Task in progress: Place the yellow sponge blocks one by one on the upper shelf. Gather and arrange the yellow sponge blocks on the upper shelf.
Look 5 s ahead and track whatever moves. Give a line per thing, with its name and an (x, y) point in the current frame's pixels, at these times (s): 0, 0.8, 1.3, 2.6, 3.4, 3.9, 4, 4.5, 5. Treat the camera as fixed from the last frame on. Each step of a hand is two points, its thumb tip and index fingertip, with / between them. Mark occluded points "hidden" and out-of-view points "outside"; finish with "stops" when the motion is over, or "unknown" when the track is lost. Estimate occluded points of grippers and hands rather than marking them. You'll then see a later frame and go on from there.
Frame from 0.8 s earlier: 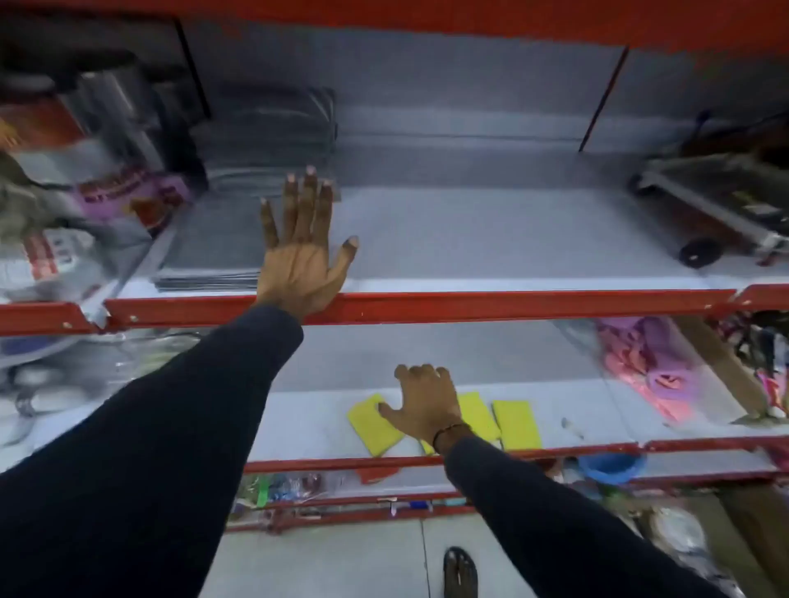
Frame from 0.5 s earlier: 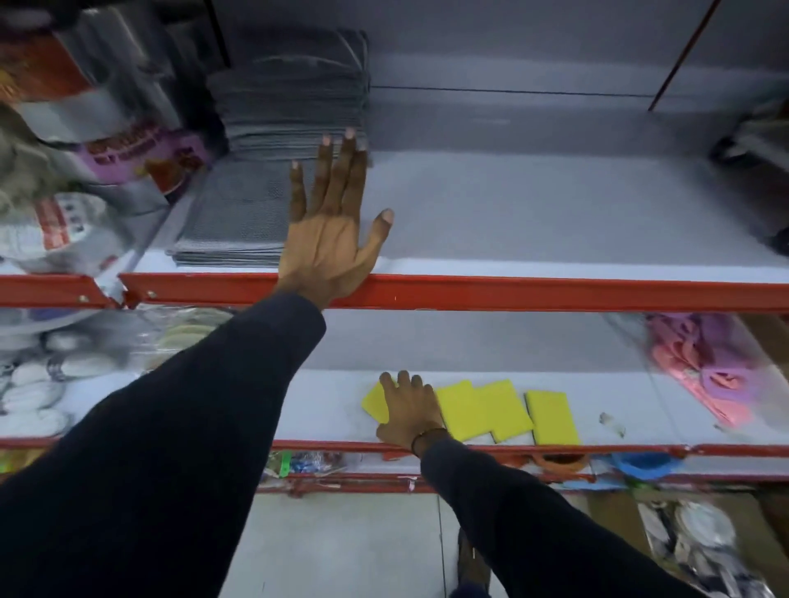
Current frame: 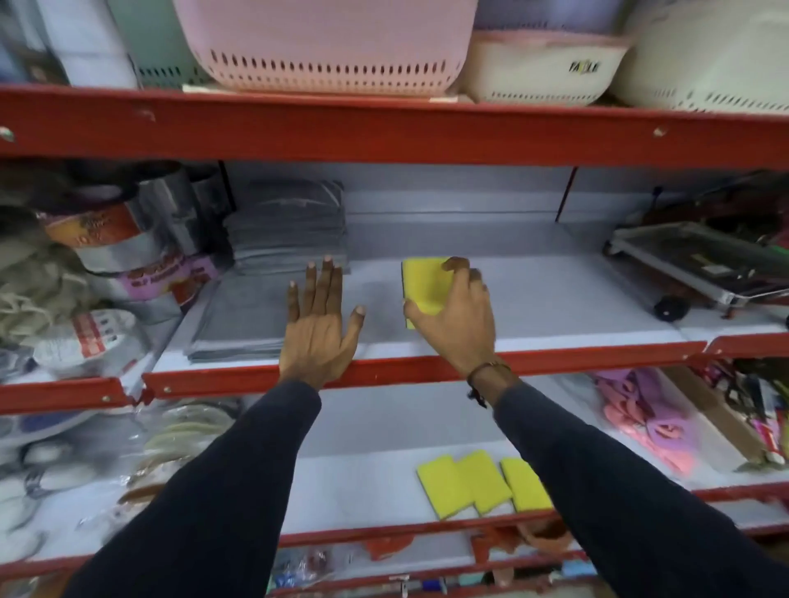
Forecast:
yellow sponge block: (425, 289) (421, 326) stops
yellow sponge block: (445, 486) (424, 472) (466, 319) (482, 326) (482, 326) (482, 326) (482, 326) (481, 331) (470, 334)
yellow sponge block: (485, 481) (485, 481) (485, 481) (533, 318) (538, 323) (538, 323) (538, 323) (538, 323) (530, 324)
yellow sponge block: (525, 483) (525, 483) (525, 483) (525, 483) (541, 430) (582, 316) (588, 317) (598, 328) (598, 328)
left hand: (356, 308)/(329, 267) (359, 307)/(329, 267) (356, 319)/(327, 278) (361, 311)/(330, 271) (355, 308)/(324, 273) (362, 318)/(343, 285) (372, 318)/(354, 287) (442, 380)/(440, 342) (435, 384)/(440, 341)
right hand: (407, 305)/(446, 271) (419, 497)/(429, 455) (451, 328)/(477, 303) (525, 324)/(552, 315) (528, 451)/(550, 422) (569, 314)/(597, 318) (573, 310)/(593, 310) (506, 344)/(491, 337) (557, 339)/(542, 330)

